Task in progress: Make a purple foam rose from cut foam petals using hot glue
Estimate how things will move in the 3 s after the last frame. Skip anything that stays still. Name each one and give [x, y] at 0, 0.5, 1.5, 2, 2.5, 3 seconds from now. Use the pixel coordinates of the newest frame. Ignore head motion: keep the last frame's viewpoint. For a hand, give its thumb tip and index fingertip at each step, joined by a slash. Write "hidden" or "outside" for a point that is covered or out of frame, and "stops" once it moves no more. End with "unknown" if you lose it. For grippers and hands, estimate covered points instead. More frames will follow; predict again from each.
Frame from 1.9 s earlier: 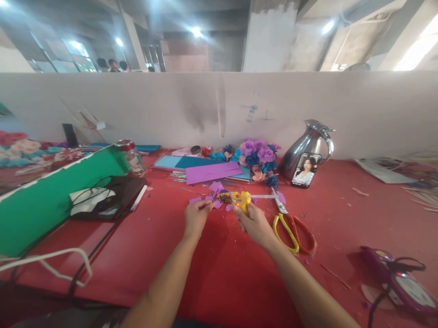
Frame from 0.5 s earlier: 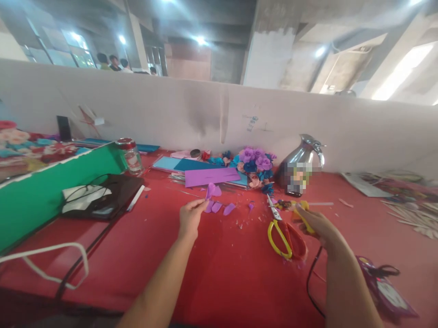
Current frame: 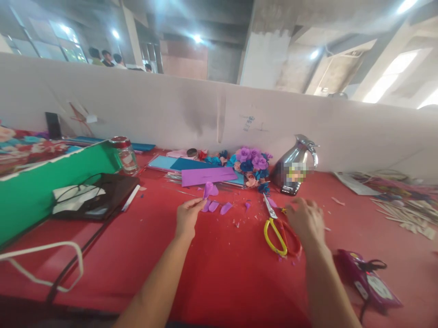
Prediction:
yellow hot glue gun: [293, 210] [304, 221] stops
purple foam rose bud: [209, 190] [216, 191] [218, 193] [217, 192] stops
left hand: [207, 201]/[204, 199] [216, 206]/[214, 204] [214, 205]/[214, 204] [216, 205]/[214, 203] [213, 206]/[212, 201] [210, 204]/[210, 199]
right hand: [282, 203]/[284, 205] [216, 202]/[213, 200] [214, 201]/[215, 202] [215, 202]/[214, 203] [211, 206]/[209, 202] [214, 204]/[210, 201]

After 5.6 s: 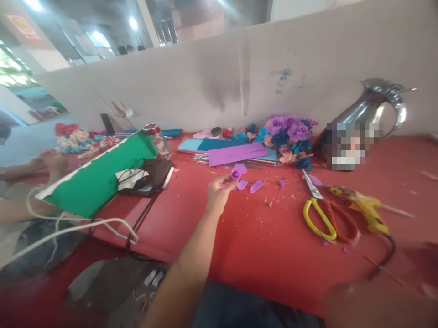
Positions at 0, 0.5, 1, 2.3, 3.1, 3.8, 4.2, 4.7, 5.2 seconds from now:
purple foam rose bud: [237, 172] [235, 175] [236, 177] [237, 182] [231, 186] [233, 189] [235, 187] stops
left hand: [238, 183]/[235, 178] [240, 185]/[238, 177] [240, 190]/[240, 182] [241, 187]/[242, 183] [228, 190]/[230, 189] [231, 190]/[232, 190] [230, 190]/[231, 190] stops

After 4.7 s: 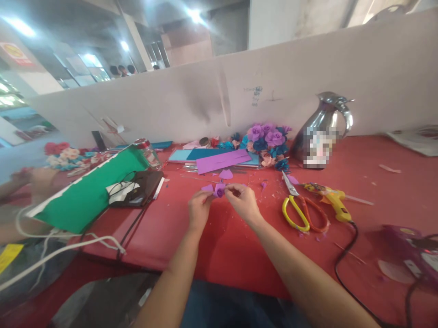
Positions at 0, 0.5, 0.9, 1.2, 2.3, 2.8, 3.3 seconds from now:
right hand: [228, 192]/[223, 194] [228, 187]/[223, 190] [256, 169]/[254, 170] [314, 144]/[347, 147] [312, 145]/[339, 141] stops

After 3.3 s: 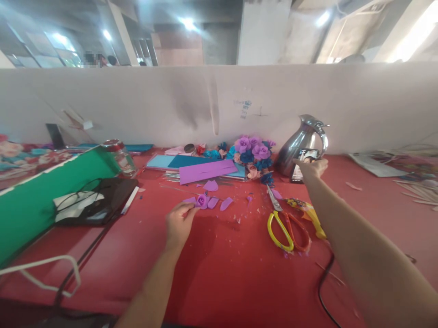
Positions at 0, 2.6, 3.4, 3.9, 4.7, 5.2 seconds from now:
purple foam rose bud: [201, 200] [201, 200] [198, 202] [209, 194] [201, 194] [183, 189]
left hand: [197, 206]/[198, 207] [198, 206]/[198, 206] [205, 216]/[205, 214] [211, 212]/[212, 206] [206, 205]/[206, 204] [190, 194]/[189, 196]
right hand: [294, 161]/[315, 158] [291, 172]/[297, 166] [204, 220]/[204, 224] [214, 213]/[213, 214] [218, 215]/[211, 211] [225, 202]/[218, 200]

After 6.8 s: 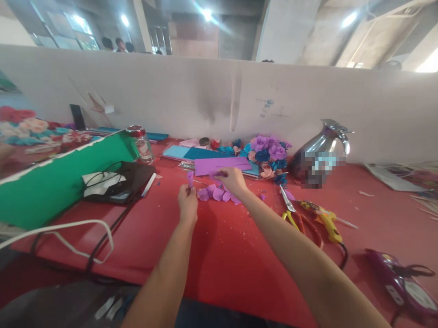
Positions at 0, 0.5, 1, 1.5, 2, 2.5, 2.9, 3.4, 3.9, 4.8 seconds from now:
purple foam rose bud: [190, 179] [189, 184] [195, 184] [194, 183] [195, 184] [191, 182] [187, 181] [171, 185] [173, 185] [159, 188]
purple foam petal: hidden hidden hidden hidden [206, 185] [205, 192] [203, 186] [190, 184] [192, 186] [179, 184]
left hand: [195, 188]/[194, 188] [200, 194]/[198, 191] [201, 197]/[198, 195] [197, 194]/[197, 196] [196, 194]/[196, 196] unknown
right hand: [217, 176]/[214, 174] [218, 198]/[205, 190] [215, 189]/[211, 184] [214, 187]/[211, 185] [212, 178]/[209, 177] [220, 172]/[215, 170] [208, 177]/[205, 176] [211, 194]/[211, 192] [216, 187]/[214, 187] [218, 191]/[214, 189]

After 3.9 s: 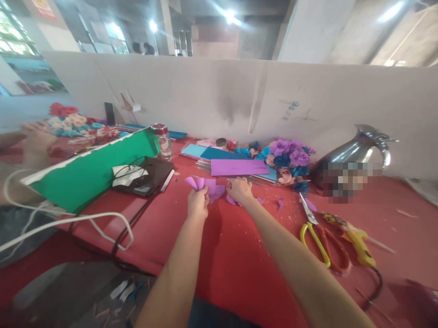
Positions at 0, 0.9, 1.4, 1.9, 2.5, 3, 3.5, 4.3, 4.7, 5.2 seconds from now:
purple foam rose bud: [191, 182] [178, 184] [216, 184] [220, 185] [224, 186] [223, 186] [217, 185] [218, 185] [216, 184] [211, 183]
scissors with yellow and red handles: [314, 224] [314, 224] [314, 224] [314, 224] [314, 224] [314, 224] [314, 224] [310, 224] [325, 223] [293, 206]
purple foam petal: [209, 185] [196, 181] hidden hidden hidden hidden hidden hidden hidden hidden
purple foam petal: hidden [234, 186] [232, 186] [241, 197] [241, 206] [242, 197] [235, 193] [237, 193] [237, 191] [233, 190]
left hand: [210, 185]/[202, 190] [197, 180]/[191, 187] [235, 193]/[228, 190] unknown
right hand: [231, 188]/[229, 188] [233, 192]/[229, 189] [237, 196]/[236, 197] [249, 196]/[244, 195] [242, 200]/[240, 199] [248, 195]/[246, 195] [296, 226]/[291, 219] [309, 242]/[316, 231] [308, 241]/[312, 241] [302, 206]/[282, 211]

